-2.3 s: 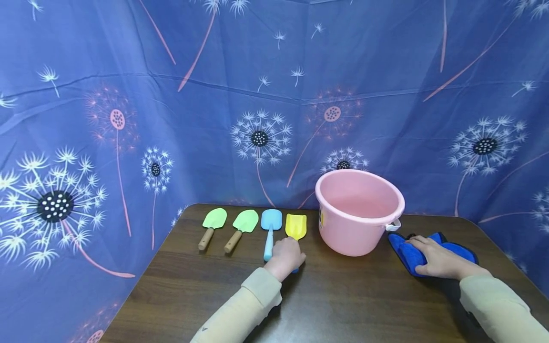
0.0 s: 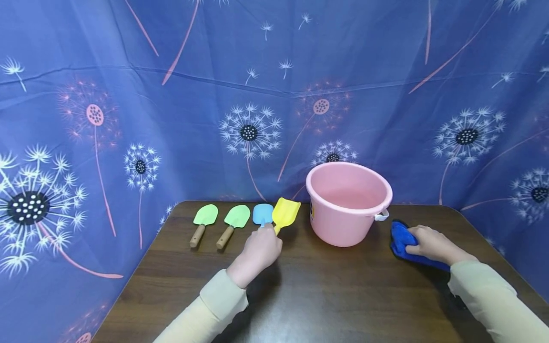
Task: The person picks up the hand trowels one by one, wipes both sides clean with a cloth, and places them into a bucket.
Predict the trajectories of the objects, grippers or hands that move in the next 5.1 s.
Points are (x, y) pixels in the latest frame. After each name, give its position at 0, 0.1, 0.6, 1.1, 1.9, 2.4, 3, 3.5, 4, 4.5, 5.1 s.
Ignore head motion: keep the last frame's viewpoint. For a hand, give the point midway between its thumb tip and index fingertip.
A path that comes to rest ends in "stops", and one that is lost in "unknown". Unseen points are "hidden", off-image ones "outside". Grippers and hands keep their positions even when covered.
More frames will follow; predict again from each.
yellow plastic toy shovel: (282, 220) (282, 218) (281, 222) (287, 222) (309, 232) (318, 242) (322, 253) (313, 253) (312, 254) (316, 255) (314, 261)
blue cloth with black trim: (412, 249) (412, 249) (422, 238) (424, 229) (406, 217) (385, 229) (354, 239) (344, 246) (344, 249) (349, 251) (364, 255)
left hand: (278, 240) (275, 241) (265, 247) (265, 246) (284, 250) (294, 254) (301, 261) (306, 261) (305, 262) (297, 262) (289, 267)
right hand: (413, 245) (414, 243) (425, 236) (432, 228) (405, 218) (382, 232) (350, 247) (338, 256) (341, 257) (349, 259) (364, 264)

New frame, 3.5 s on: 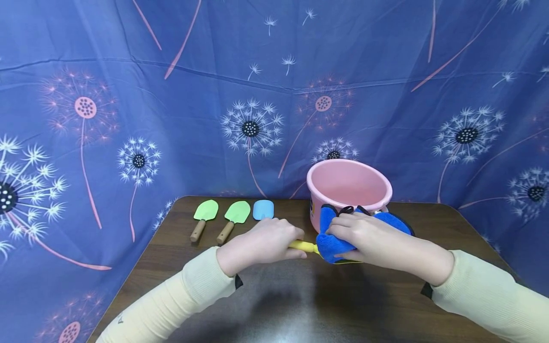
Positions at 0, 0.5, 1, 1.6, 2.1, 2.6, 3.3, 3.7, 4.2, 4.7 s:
blue cloth with black trim: (343, 241) (343, 244) (348, 246) (363, 250) (372, 254) (376, 241) (353, 235) (340, 240) (335, 246) (341, 249)
left hand: (306, 256) (305, 257) (297, 257) (289, 261) (283, 259) (281, 258) (294, 256) (299, 254) (301, 255) (295, 257)
right hand: (337, 251) (340, 252) (348, 254) (362, 259) (371, 264) (374, 245) (349, 240) (336, 249) (333, 255) (340, 259)

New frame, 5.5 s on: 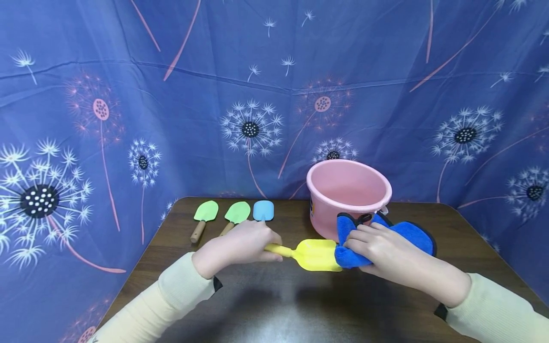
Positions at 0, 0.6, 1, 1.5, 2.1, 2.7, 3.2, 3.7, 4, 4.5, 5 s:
yellow plastic toy shovel: (305, 254) (299, 254) (303, 255) (311, 252) (302, 249) (305, 249) (312, 249) (307, 252) (302, 254) (298, 249) (292, 232)
blue cloth with black trim: (356, 252) (367, 247) (362, 237) (341, 237) (329, 241) (332, 247) (341, 245) (348, 249) (352, 250) (363, 248) (371, 252)
left hand: (281, 260) (274, 261) (279, 261) (290, 256) (300, 256) (297, 255) (292, 255) (283, 257) (276, 258) (270, 256) (262, 243)
right hand: (356, 261) (362, 255) (359, 241) (338, 244) (326, 253) (331, 255) (340, 255) (348, 258) (346, 260) (363, 254) (371, 246)

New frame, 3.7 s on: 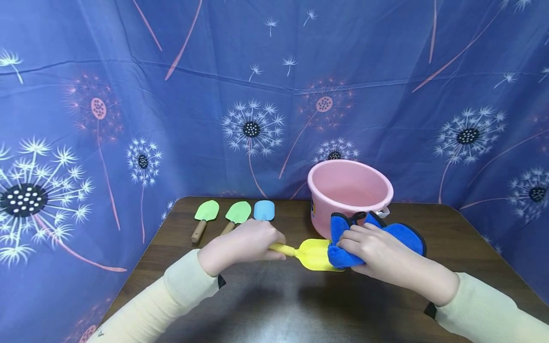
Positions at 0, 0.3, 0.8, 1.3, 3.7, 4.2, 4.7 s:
yellow plastic toy shovel: (308, 254) (303, 256) (299, 251) (293, 235) (325, 243) (316, 246) (312, 248)
blue cloth with black trim: (349, 252) (353, 253) (364, 251) (372, 254) hidden hidden hidden
left hand: (284, 259) (278, 260) (271, 258) (264, 246) (301, 250) (291, 254) (285, 254)
right hand: (349, 261) (347, 263) (364, 257) (372, 248) unknown

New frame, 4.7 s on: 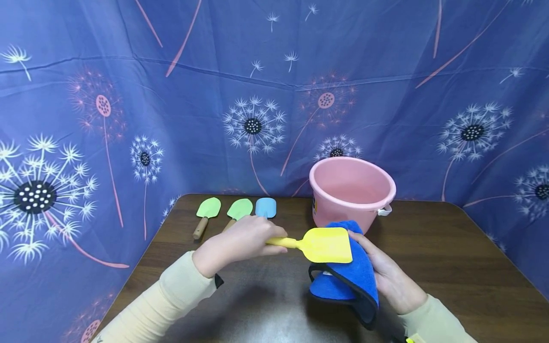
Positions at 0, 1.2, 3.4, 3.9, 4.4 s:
yellow plastic toy shovel: (313, 245) (291, 245) (331, 238) (323, 241) (316, 242)
left hand: (286, 251) (265, 254) (305, 242) (299, 246) (290, 246)

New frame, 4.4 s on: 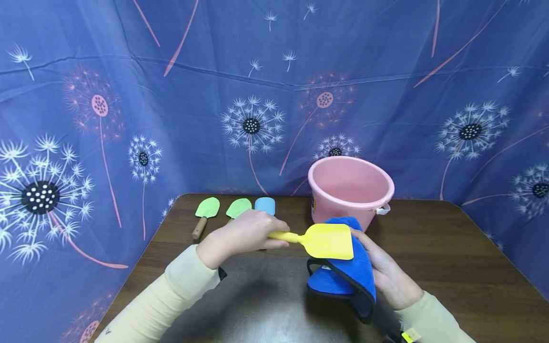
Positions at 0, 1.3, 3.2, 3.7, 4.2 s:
yellow plastic toy shovel: (315, 241) (297, 240) (331, 240) (327, 241) (319, 242)
blue cloth with black trim: (344, 268) (363, 266) hidden hidden (350, 269)
left hand: (289, 246) (269, 248) (306, 243) (302, 244) (293, 246)
right hand: (352, 234) (373, 236) unknown

